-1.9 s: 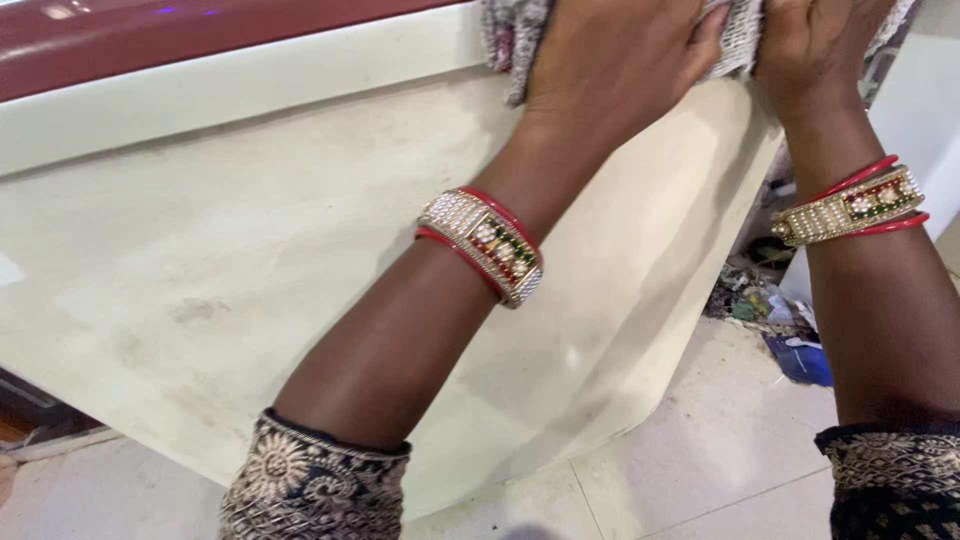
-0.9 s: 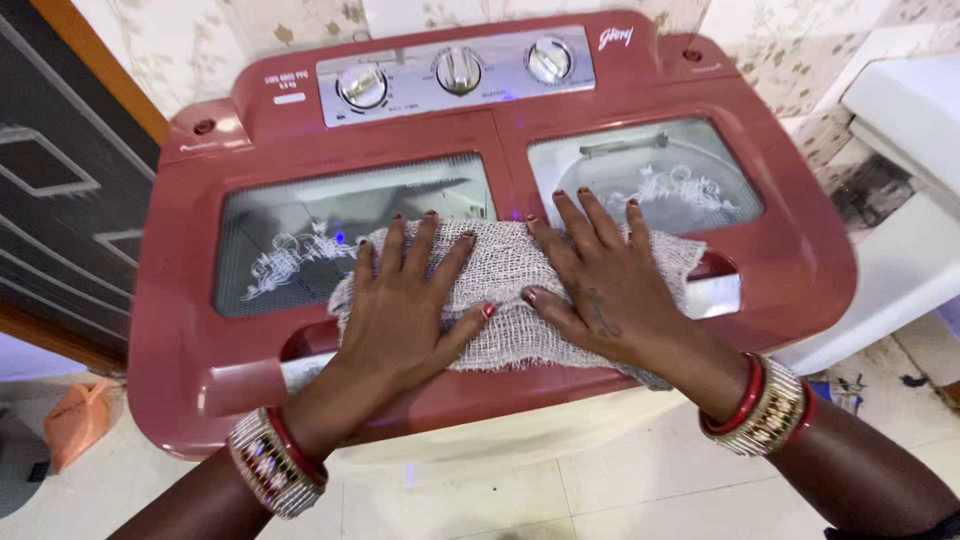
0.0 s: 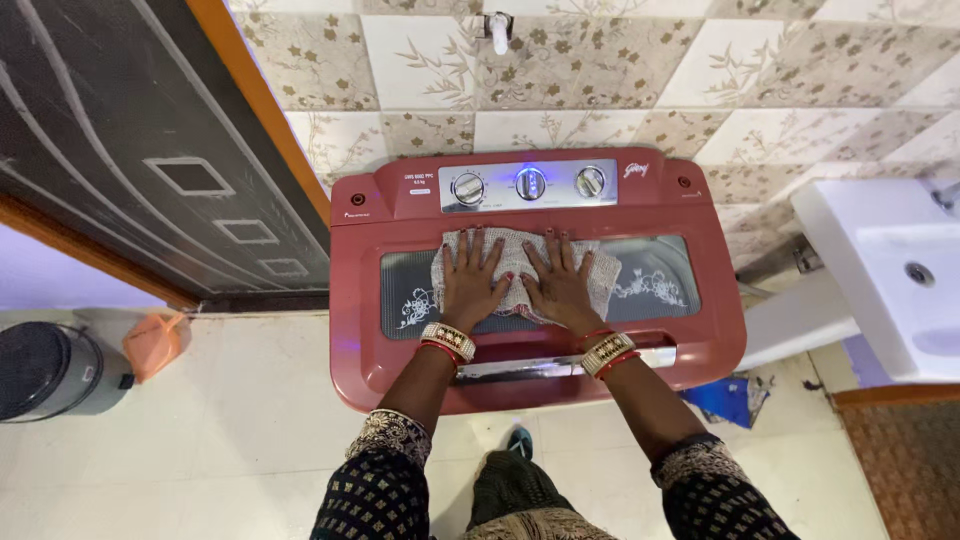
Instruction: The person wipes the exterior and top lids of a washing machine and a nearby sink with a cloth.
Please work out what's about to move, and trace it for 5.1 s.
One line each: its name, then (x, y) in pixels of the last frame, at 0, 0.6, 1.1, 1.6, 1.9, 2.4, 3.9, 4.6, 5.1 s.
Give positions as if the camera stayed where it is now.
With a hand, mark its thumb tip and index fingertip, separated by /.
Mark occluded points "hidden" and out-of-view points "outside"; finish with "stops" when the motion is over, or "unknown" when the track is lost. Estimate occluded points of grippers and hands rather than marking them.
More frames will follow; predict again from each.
grey knitted cloth: (519, 274) (469, 282) (419, 266) (456, 273) (400, 240) (405, 222) (430, 330) (482, 372) (482, 290)
left hand: (510, 279)/(500, 242) (456, 288)/(437, 252) (409, 276)/(391, 239) (438, 281)/(427, 241) (390, 243)/(377, 203) (397, 226)/(382, 192) (425, 360)/(403, 319) (473, 392)/(455, 345) (474, 307)/(460, 265)
right hand: (524, 280)/(528, 245) (473, 287)/(469, 250) (425, 275)/(430, 234) (458, 287)/(467, 245) (403, 262)/(405, 220) (410, 234)/(404, 194) (448, 372)/(428, 329) (496, 397)/(478, 355) (493, 315)/(484, 271)

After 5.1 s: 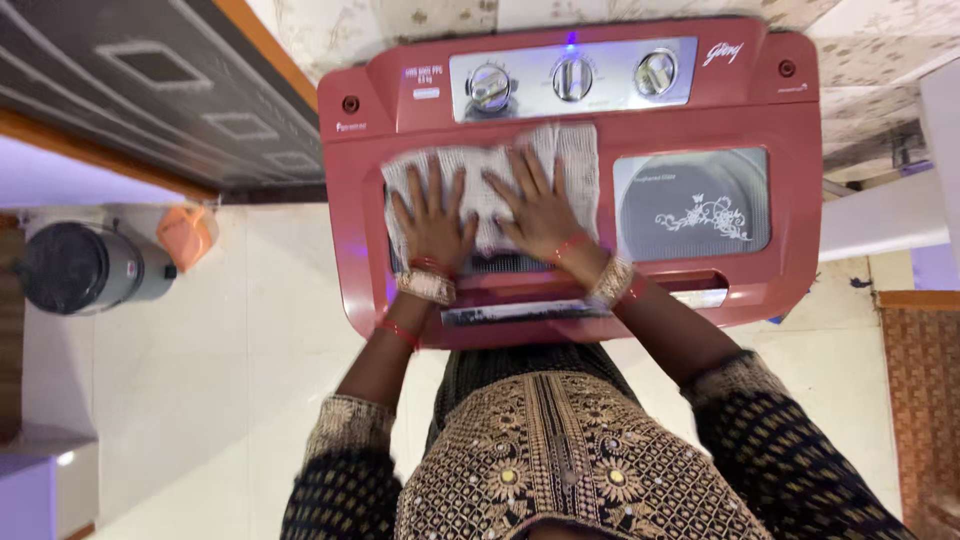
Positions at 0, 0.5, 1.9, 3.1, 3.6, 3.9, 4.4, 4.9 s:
grey knitted cloth: (486, 192) (523, 167) (709, 86) (702, 247) (687, 250) (667, 262) (694, 220) (720, 190)
left hand: (478, 211)/(460, 162) (514, 183)/(497, 133) (711, 127)/(702, 68) (676, 276)/(709, 235) (667, 266)/(696, 231) (643, 279)/(677, 245) (665, 241)/(699, 207) (715, 189)/(752, 179)
right hand: (497, 220)/(488, 171) (536, 192)/(527, 141) (723, 108)/(726, 48) (685, 281)/(728, 242) (669, 272)/(715, 242) (649, 289)/(694, 260) (686, 247)/(730, 216) (705, 225)/(749, 215)

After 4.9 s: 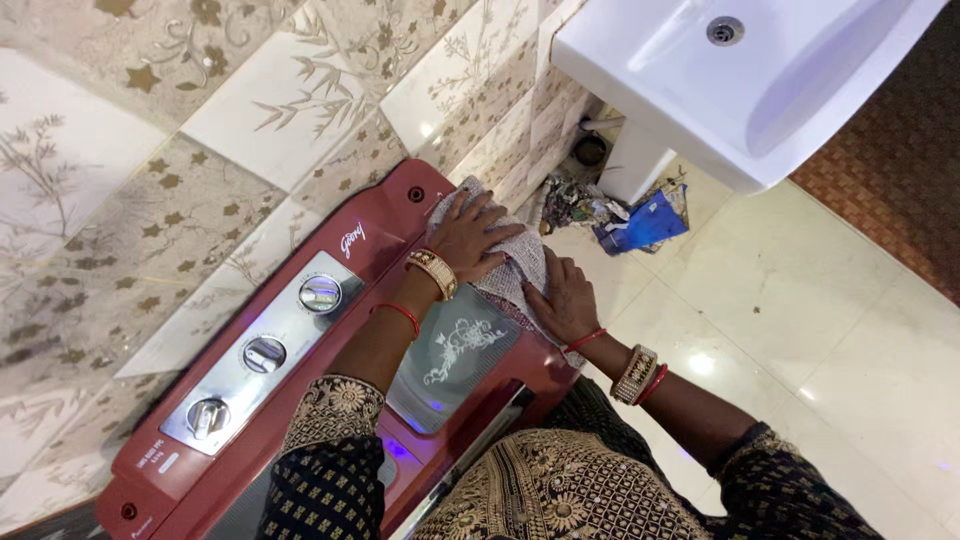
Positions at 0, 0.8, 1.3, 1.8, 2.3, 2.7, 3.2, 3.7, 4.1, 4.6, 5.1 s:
grey knitted cloth: (507, 255) (541, 284) (457, 233) (506, 278) (478, 234) (504, 251) (377, 254) (385, 234) (333, 270) (336, 277) (304, 341)
left hand: (503, 258)/(518, 226) (539, 272)/(542, 246) (457, 211)/(453, 202) (508, 271)/(510, 250) (476, 214)/(473, 200) (497, 265)/(490, 227) (379, 290)/(337, 261) (379, 251)/(336, 234) (328, 295)/(284, 279) (317, 310)/(285, 285) (291, 364)/(261, 346)
right hand: (525, 286)/(547, 245) (558, 309)/(577, 271) (468, 259)/(486, 226) (524, 310)/(543, 272) (491, 251)/(500, 220) (535, 277)/(539, 227) (396, 263)/(359, 221) (399, 237)/(362, 196) (341, 278)/(305, 249) (370, 276)/(329, 249) (309, 352)/(277, 319)

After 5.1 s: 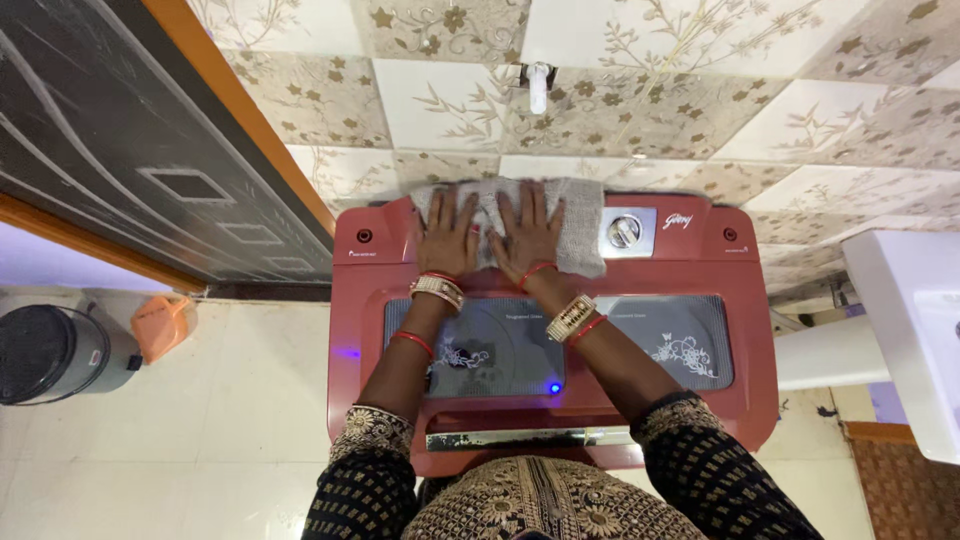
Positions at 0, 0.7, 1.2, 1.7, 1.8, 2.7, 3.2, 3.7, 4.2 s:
grey knitted cloth: (498, 225) (477, 219) (398, 207) (402, 251) (390, 229) (384, 258) (391, 375) (380, 283) (394, 397)
left hand: (474, 228)/(472, 194) (453, 220)/(444, 183) (369, 212)/(358, 177) (369, 274)/(346, 253) (358, 250)/(341, 233) (368, 299)/(357, 289) (377, 426)/(367, 414) (371, 345)/(379, 335) (389, 449)/(361, 430)
right hand: (489, 235)/(500, 192) (476, 229)/(478, 189) (386, 222)/(382, 184) (375, 277)/(360, 244) (358, 252)/(346, 222) (356, 289)/(350, 265) (367, 416)/(363, 392) (364, 316)/(369, 290) (395, 443)/(361, 418)

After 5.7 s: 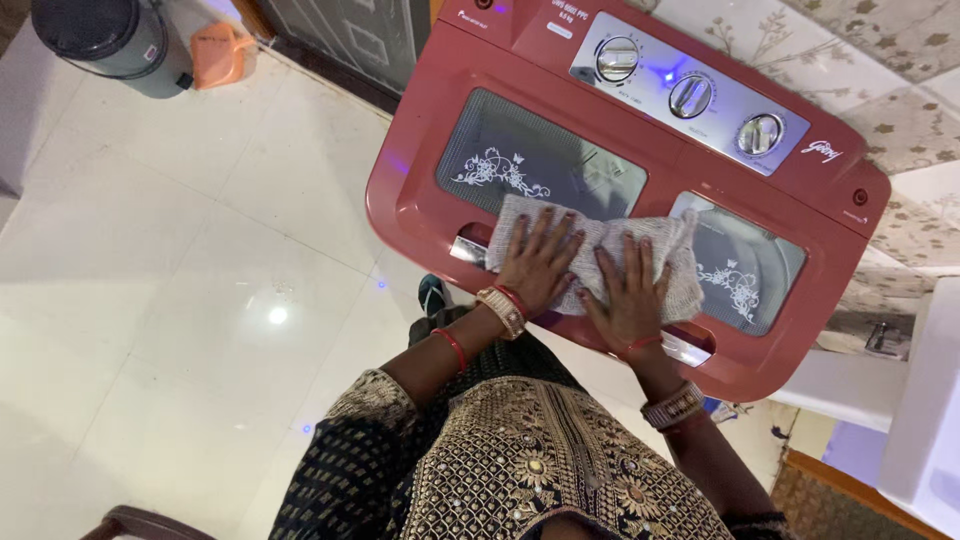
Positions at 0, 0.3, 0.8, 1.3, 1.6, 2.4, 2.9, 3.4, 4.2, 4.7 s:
grey knitted cloth: (594, 258) (569, 254) (551, 154) (703, 239) (631, 191) (782, 215) (722, 350) (595, 292) (536, 272) (593, 308)
left hand: (574, 275)/(581, 231) (547, 252)/(557, 208) (530, 161)/(534, 111) (673, 242)/(697, 198) (611, 198)/(619, 152) (768, 237)/(803, 193) (692, 360)/(739, 333) (574, 317)/(593, 271) (508, 301)/(524, 258) (553, 319)/(567, 284)
right hand: (580, 290)/(599, 247) (552, 278)/(577, 237) (541, 190)/(555, 141) (686, 242)/(727, 214) (619, 224)/(645, 181) (779, 241)/(818, 207) (697, 366)/(745, 352) (575, 332)/(602, 295) (526, 307)/(550, 278) (574, 319)/(602, 298)

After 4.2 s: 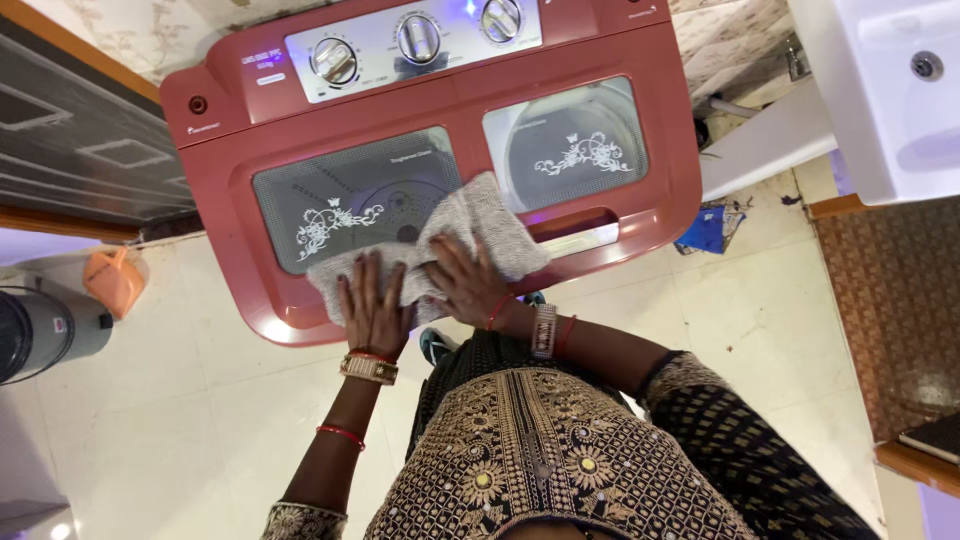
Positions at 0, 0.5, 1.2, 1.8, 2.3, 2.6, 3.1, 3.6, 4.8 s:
grey knitted cloth: (423, 262) (496, 253) (552, 229) (489, 244) (514, 245) (464, 241) (501, 219) (543, 145) (558, 212)
left hand: (423, 300)/(405, 258) (475, 286)/(463, 250) (535, 269)/(523, 232) (481, 278)/(462, 246) (497, 280)/(486, 244) (458, 267)/(437, 222) (494, 255)/(476, 206) (535, 184)/(521, 134) (544, 235)/(547, 184)
right hand: (433, 297)/(435, 260) (487, 275)/(498, 240) (545, 256)/(558, 220) (491, 272)/(501, 237) (510, 272)/(521, 234) (469, 265)/(461, 217) (502, 247)/(502, 195) (546, 173)/(552, 118) (560, 242)/(572, 193)

